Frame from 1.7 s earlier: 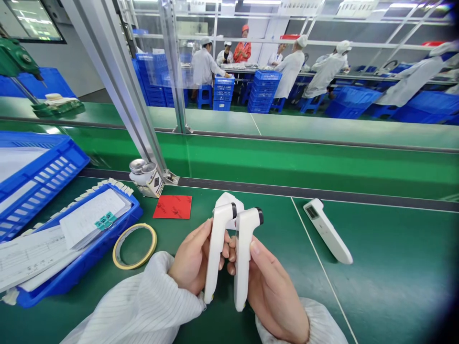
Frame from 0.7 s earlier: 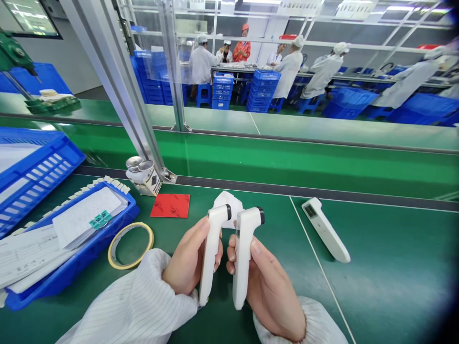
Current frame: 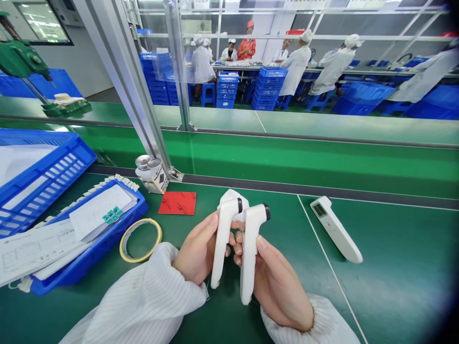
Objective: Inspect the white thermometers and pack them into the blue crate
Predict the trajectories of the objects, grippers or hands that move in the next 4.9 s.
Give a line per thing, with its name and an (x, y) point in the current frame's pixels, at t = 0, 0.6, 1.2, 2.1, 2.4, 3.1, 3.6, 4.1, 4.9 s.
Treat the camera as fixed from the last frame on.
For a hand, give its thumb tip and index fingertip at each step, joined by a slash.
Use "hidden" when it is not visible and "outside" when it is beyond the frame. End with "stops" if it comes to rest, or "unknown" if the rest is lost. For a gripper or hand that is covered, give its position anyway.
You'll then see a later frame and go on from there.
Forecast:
white infrared thermometer: (250, 249) (248, 249) (252, 248) (263, 246) (258, 242) (250, 248) (251, 251) (252, 242) (258, 250)
left hand: (220, 213)/(237, 219) (226, 218)/(239, 221) (216, 212)/(241, 219) (221, 217)/(235, 226) (219, 217)/(242, 225) (211, 212)/(228, 233) (220, 218)/(234, 247) (220, 221)/(237, 230) (230, 230)/(218, 203)
right hand: (256, 233)/(238, 234) (254, 230)/(238, 231) (257, 231)/(242, 236) (266, 234)/(259, 229) (277, 230)/(252, 217) (247, 259)/(258, 212) (242, 266)/(266, 213) (258, 227)/(250, 213) (267, 237)/(249, 229)

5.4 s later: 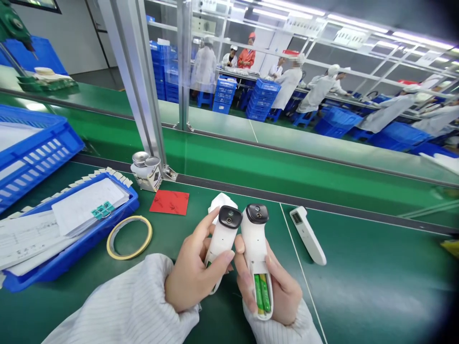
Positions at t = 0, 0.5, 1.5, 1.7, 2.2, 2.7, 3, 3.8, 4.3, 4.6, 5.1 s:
white infrared thermometer: (222, 244) (215, 242) (219, 237) (220, 238) (216, 240) (218, 261) (218, 262) (206, 243) (213, 241) (214, 238) (205, 241)
white infrared thermometer: (257, 260) (251, 256) (252, 247) (254, 248) (254, 241) (248, 247) (248, 248) (268, 258) (261, 259) (256, 257) (268, 253)
left hand: (232, 249)/(221, 210) (229, 238)/(217, 210) (217, 225)/(227, 219) (215, 223)/(225, 218) (247, 255)/(230, 228) (250, 268)/(251, 256) (250, 269)/(250, 255) (205, 218)/(216, 217) (209, 220)/(216, 217) (201, 214)/(218, 213) (216, 227)/(213, 226)
right hand: (265, 246)/(244, 246) (260, 235)/(239, 235) (259, 235)/(251, 223) (259, 235)/(252, 223) (264, 232)/(262, 230) (255, 234)/(249, 234) (257, 234)/(250, 231) (275, 233)/(264, 227) (275, 234)/(256, 234) (272, 233)/(251, 234) (273, 250)/(276, 220)

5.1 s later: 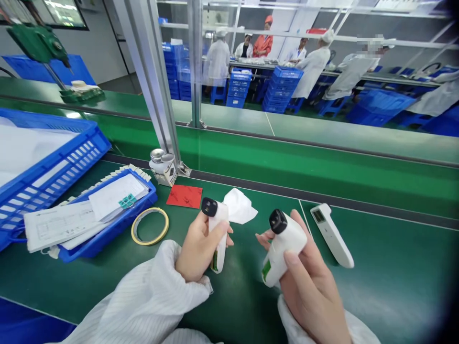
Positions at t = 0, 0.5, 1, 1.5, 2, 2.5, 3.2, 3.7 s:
white infrared thermometer: (217, 232) (227, 236) (204, 213) (218, 219) (198, 227) (212, 234) (226, 233) (283, 221)
white infrared thermometer: (282, 248) (279, 271) (313, 255) (238, 246) (206, 268) (228, 283) (236, 270) (280, 275)
left hand: (228, 219)/(225, 219) (242, 237)/(232, 216) (197, 199)/(197, 193) (191, 201)/(204, 196) (196, 203)/(206, 195) (198, 199)/(217, 203) (239, 231)/(233, 212) (216, 222)/(218, 208)
right hand: (287, 245)/(291, 215) (292, 242)/(272, 248) (327, 255)/(322, 233) (253, 246)/(248, 229) (201, 297)/(247, 230) (267, 249)/(258, 223) (224, 271)/(235, 228) (273, 274)/(264, 255)

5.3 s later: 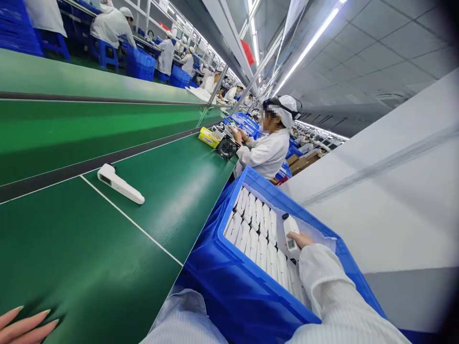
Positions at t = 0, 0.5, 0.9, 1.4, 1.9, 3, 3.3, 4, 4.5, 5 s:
white infrared thermometer: (288, 226) (283, 207) (277, 182) (77, 235) (23, 234) (4, 238) (4, 241) outside (21, 244) (83, 260)
white infrared thermometer: (292, 237) (287, 238) (291, 204) (131, 270) (88, 307) (137, 280) (149, 273) (117, 280) (151, 232) (126, 264)
right hand: (284, 227)/(284, 229) (283, 224)/(282, 226) (284, 203)/(278, 196) (124, 300)/(102, 245) (125, 300)/(75, 269) unknown

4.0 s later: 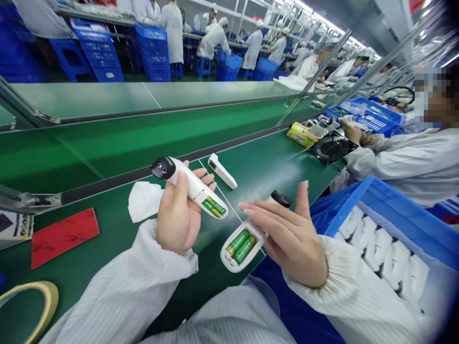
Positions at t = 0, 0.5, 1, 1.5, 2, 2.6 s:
white infrared thermometer: (192, 187) (194, 191) (221, 213) (223, 208) (227, 206) (233, 203)
white infrared thermometer: (252, 234) (267, 212) (249, 227) (247, 230) (245, 242) (250, 253)
left hand: (180, 167)/(188, 162) (183, 172)/(189, 170) (217, 183)/(227, 185) (231, 193)/(231, 189) (240, 201)/(237, 191) (229, 198)/(242, 197)
right hand: (261, 222)/(241, 213) (262, 194)/(250, 200) (242, 217)/(232, 212) (237, 218)/(222, 211) (239, 226)/(232, 214) (238, 233)/(227, 221)

